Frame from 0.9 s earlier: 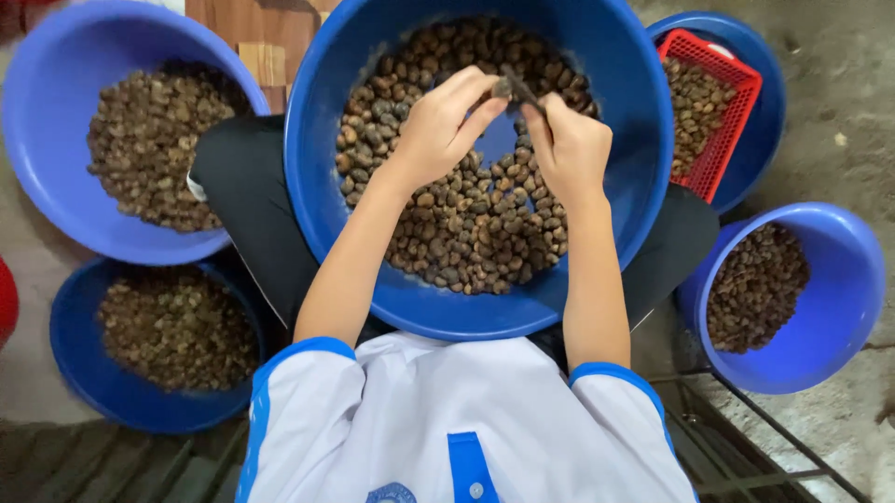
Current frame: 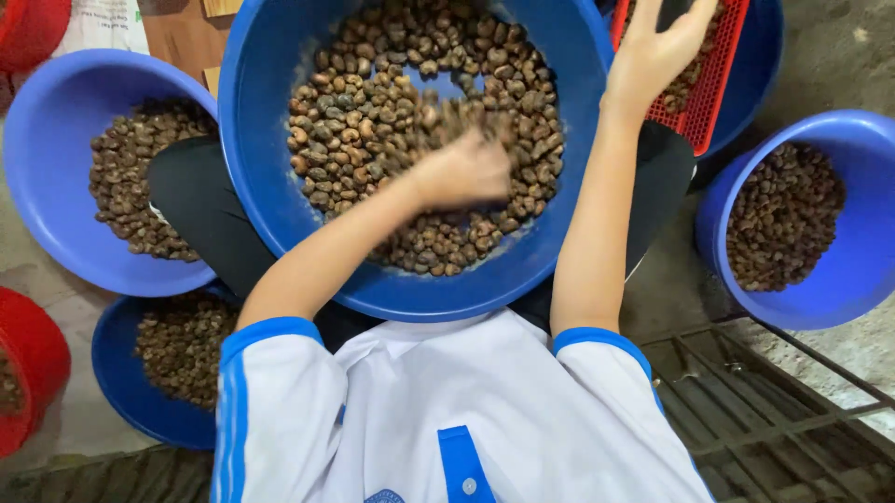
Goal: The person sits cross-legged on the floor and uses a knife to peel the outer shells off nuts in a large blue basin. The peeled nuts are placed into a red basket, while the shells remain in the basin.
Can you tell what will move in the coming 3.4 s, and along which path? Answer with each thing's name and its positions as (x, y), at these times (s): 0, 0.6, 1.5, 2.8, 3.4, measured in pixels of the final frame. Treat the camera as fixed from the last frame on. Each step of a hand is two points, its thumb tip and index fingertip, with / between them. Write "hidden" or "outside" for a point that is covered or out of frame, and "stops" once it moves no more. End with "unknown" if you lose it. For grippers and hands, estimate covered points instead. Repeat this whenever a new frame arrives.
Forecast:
dark-bladed knife: (673, 13) (652, 16) (486, 40) (467, 35) (466, 37)
small brown nut: hidden hidden (459, 62) (441, 77) (433, 59)
left hand: (489, 181)/(500, 173) (477, 174)/(491, 158) (450, 74)/(456, 53) (434, 95)/(431, 66) (422, 81)/(442, 68)
right hand: outside outside (467, 58)/(475, 63) (452, 70)/(450, 66) (443, 65)/(443, 59)

